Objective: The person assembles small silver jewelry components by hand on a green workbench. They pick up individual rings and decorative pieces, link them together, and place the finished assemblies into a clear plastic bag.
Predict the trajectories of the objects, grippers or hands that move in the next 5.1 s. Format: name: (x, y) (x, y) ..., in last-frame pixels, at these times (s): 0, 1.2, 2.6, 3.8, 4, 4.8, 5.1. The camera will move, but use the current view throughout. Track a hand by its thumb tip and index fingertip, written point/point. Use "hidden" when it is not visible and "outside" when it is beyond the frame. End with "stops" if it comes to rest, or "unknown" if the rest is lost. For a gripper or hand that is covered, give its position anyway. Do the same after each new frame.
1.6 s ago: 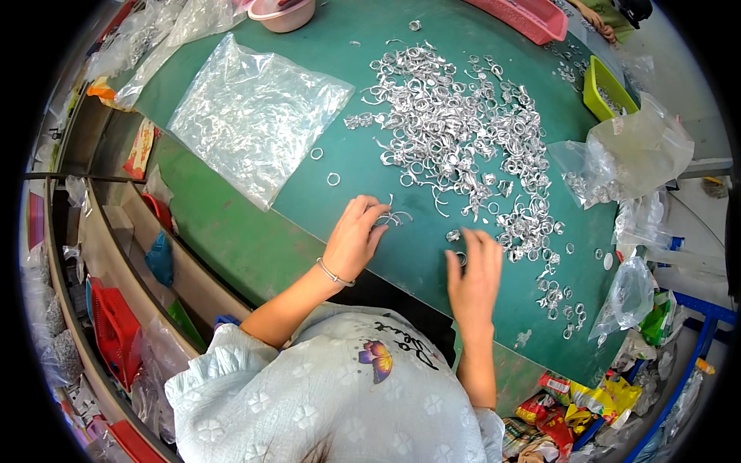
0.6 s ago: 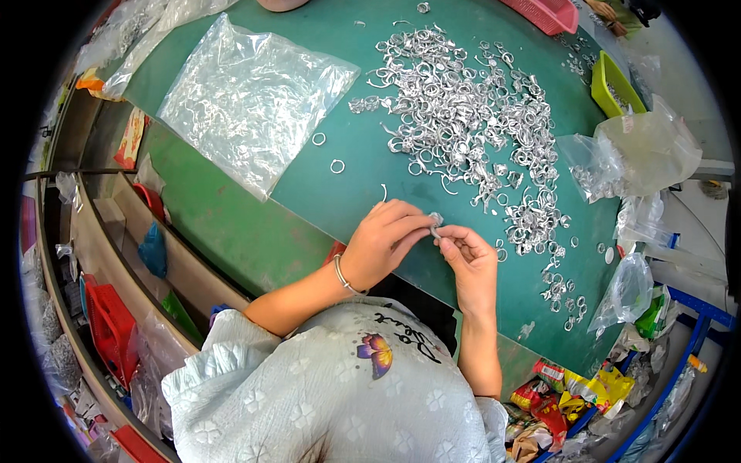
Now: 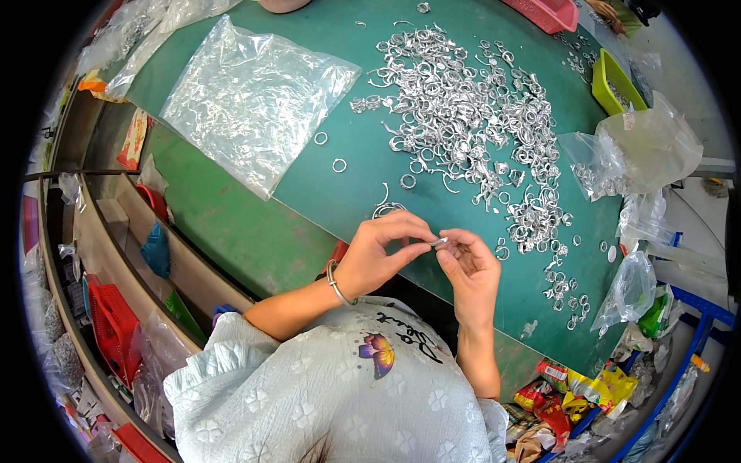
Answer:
silver ring with stem: (440, 243) (411, 239) (389, 229) hidden hidden hidden hidden
left hand: (425, 249)/(432, 237) (374, 234)/(376, 203) (388, 220)/(400, 220) (402, 220)/(399, 189) (410, 208)/(407, 195) (397, 222)/(401, 202) (399, 174)/(406, 153)
right hand: (440, 250)/(441, 232) (414, 238)/(414, 233) (413, 198)/(411, 176) (415, 167)/(417, 126) (429, 158)/(433, 141) (518, 209)/(528, 196) (480, 202)/(490, 180)

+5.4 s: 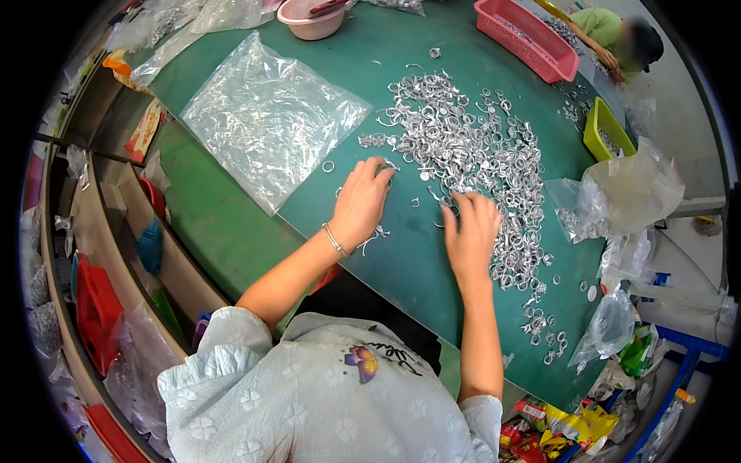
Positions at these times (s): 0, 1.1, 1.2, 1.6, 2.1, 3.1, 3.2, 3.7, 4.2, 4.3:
ornate silver ring with stem: hidden (460, 262) (457, 261) (448, 279) (449, 277) (472, 280) hidden hidden hidden hidden
left hand: (385, 189)/(393, 174) (444, 268)/(455, 248) (441, 269)/(449, 257) (435, 282)/(439, 278) (425, 282)/(432, 279) (414, 268)/(423, 259) (411, 268)/(421, 261) (423, 257)/(429, 255) (435, 233)/(440, 221) (436, 227)/(440, 215)
right hand: (447, 210)/(457, 199) (456, 270)/(459, 259) (455, 267)/(456, 256) (449, 280)/(448, 275) (462, 270)/(442, 268) (464, 277)/(477, 264) (474, 261)/(485, 249) (445, 268)/(446, 259) (484, 289)/(473, 287) (483, 293)/(474, 290)

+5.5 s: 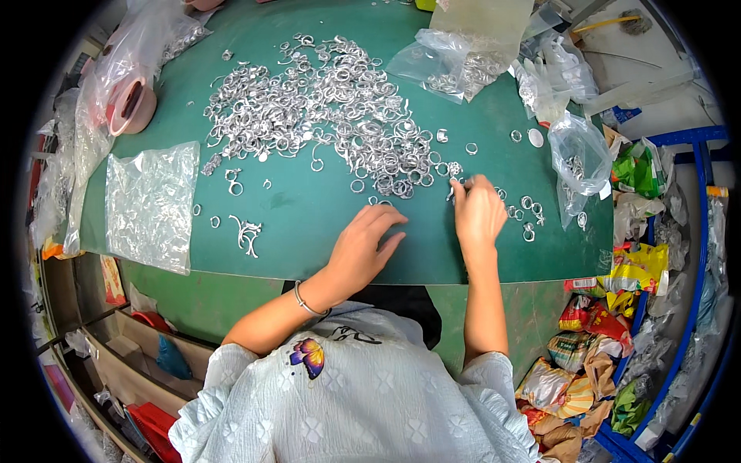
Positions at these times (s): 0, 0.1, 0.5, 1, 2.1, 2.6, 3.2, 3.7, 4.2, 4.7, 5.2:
plain silver ring: hidden hidden hidden hidden hidden (395, 198) (403, 208) (359, 206) stops
left hand: (399, 236)/(402, 221) (399, 237)/(402, 222) (406, 235)/(412, 221) (407, 203)/(426, 178) (405, 199)/(415, 185) (391, 187)/(401, 179) (396, 215)/(399, 195) (353, 194)/(352, 179) (371, 232)/(383, 231) (273, 240)/(273, 232) (278, 240)/(275, 229)
right hand: (457, 183)/(472, 192) (451, 183)/(465, 188) (532, 219)/(526, 221) (464, 219)/(472, 211) (443, 182)/(446, 172) (442, 179)/(436, 180) (425, 199)/(413, 200) (436, 189)/(441, 184) (375, 229)/(374, 221) (406, 181)/(408, 173) (370, 154)/(379, 158)

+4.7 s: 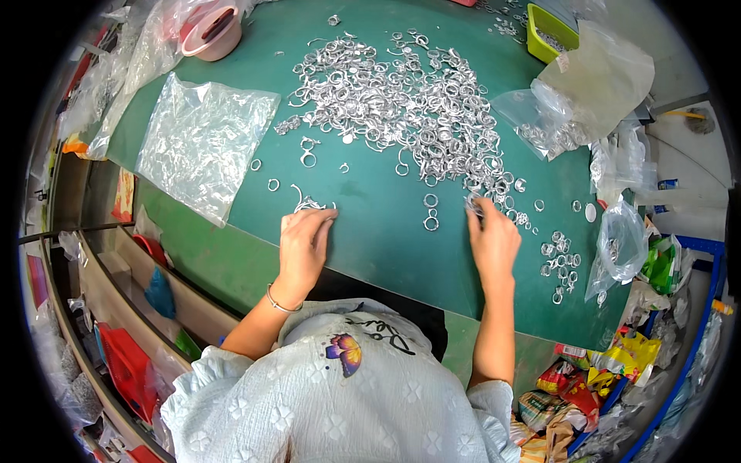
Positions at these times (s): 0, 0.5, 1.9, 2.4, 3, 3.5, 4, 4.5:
left hand: (329, 223)/(333, 216) (334, 225)/(336, 214) (432, 234)/(444, 206) (426, 223)/(438, 209) (448, 185)/(465, 165) (418, 190)/(428, 175) (405, 227)/(420, 211) (346, 238)/(347, 219)
right hand: (473, 213)/(477, 206) (449, 174)/(454, 181) (542, 211)/(530, 207) (495, 198)/(500, 205) (503, 184)/(498, 186) (516, 204)/(529, 191) (481, 178)/(485, 176) (440, 216)/(441, 213)

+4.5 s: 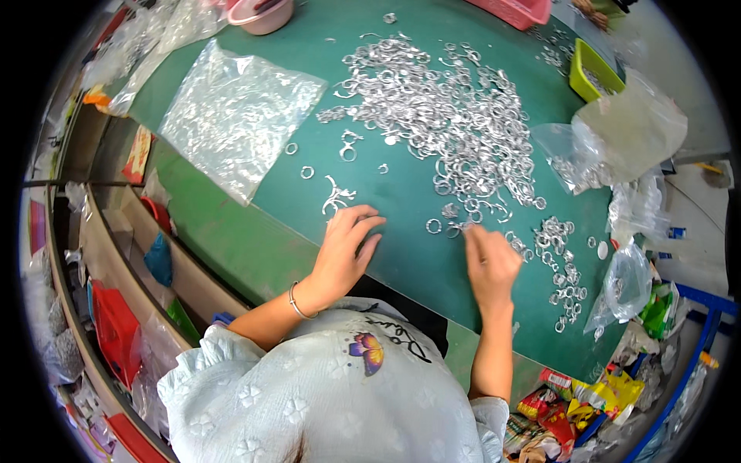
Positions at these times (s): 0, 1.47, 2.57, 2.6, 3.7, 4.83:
left hand: (374, 238)/(380, 220) (371, 213)/(366, 188) (350, 211)/(353, 200) (347, 211)/(350, 199) (280, 166)/(267, 145) outside
right hand: (470, 233)/(472, 230) (474, 221)/(477, 212) (630, 286)/(631, 275) (634, 289)/(635, 278) (358, 240)/(359, 208) (370, 244)/(372, 234)

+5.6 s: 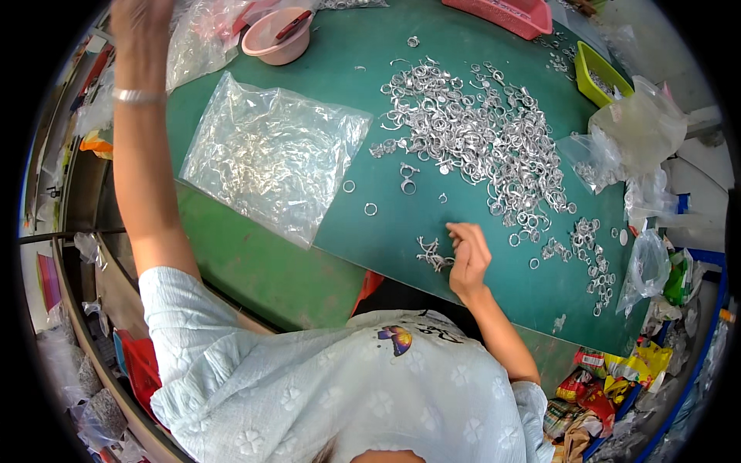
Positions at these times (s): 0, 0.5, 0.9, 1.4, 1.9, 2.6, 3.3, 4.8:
empty clear plastic bag: (336, 27) (417, 167) (416, 177) (377, 147) (379, 125) (383, 46) (376, 47) (376, 47)
bunch of curved silver scraps: (433, 255) (433, 255) (433, 255) (433, 255) (433, 255) (433, 255) (430, 234) (410, 309)
right hand: (460, 235)/(450, 225) (535, 196)/(471, 153) (468, 164)/(459, 139) (435, 166)/(427, 177) (442, 108)/(434, 124) (424, 102)/(443, 66) (425, 246)/(434, 237) (443, 255)/(445, 247)

